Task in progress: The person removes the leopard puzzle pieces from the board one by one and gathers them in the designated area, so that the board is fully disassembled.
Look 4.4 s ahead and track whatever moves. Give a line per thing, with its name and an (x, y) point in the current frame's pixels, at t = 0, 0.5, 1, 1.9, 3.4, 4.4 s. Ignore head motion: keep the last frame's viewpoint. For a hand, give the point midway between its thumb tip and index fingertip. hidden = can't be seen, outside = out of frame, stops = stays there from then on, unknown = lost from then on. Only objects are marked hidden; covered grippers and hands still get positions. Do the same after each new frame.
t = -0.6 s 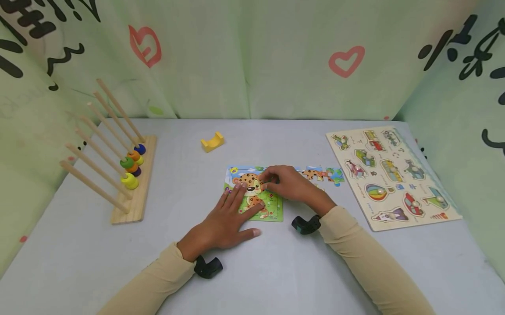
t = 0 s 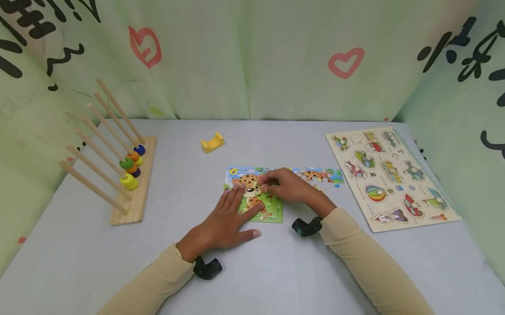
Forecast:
blue and green puzzle edge piece: (273, 196) (274, 195) (294, 194) (336, 199) (340, 198) (340, 198)
right hand: (267, 187) (273, 184) (291, 181) (331, 188) (329, 180) (263, 181)

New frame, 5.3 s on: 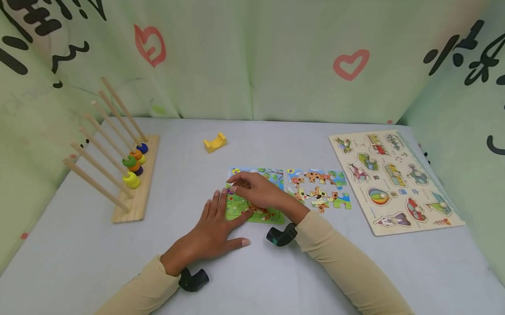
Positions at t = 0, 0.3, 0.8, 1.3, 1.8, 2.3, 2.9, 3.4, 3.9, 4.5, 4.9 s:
green grass puzzle corner piece: (237, 209) (237, 209) (238, 207) (243, 202) (274, 199) (290, 205) (298, 215) stops
right hand: (238, 185) (238, 184) (239, 195) (246, 187) (277, 184) (295, 193) (303, 203) (304, 204) (299, 198) (263, 192) (257, 191)

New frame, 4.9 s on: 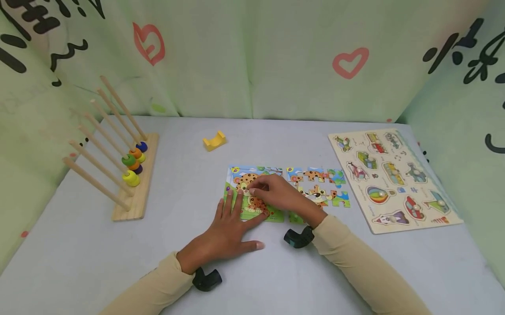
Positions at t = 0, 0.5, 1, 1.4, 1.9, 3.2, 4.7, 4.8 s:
leopard body puzzle piece: (255, 208) (254, 209) (255, 205) (265, 199) (279, 200) (322, 218) (323, 223) (323, 223)
right hand: (256, 189) (256, 198) (257, 197) (265, 188) (281, 189) (321, 210) (295, 194) (289, 194)

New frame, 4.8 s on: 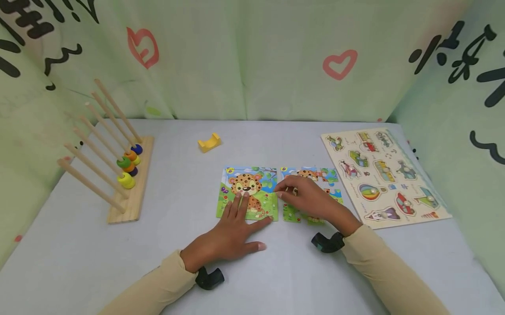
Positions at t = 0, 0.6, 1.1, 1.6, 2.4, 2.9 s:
leopard tail puzzle corner piece: (268, 208) (268, 208) (268, 209) (267, 207) (284, 204) (311, 208)
right hand: (283, 193) (265, 189) (264, 192) (266, 196) (288, 192) (315, 196)

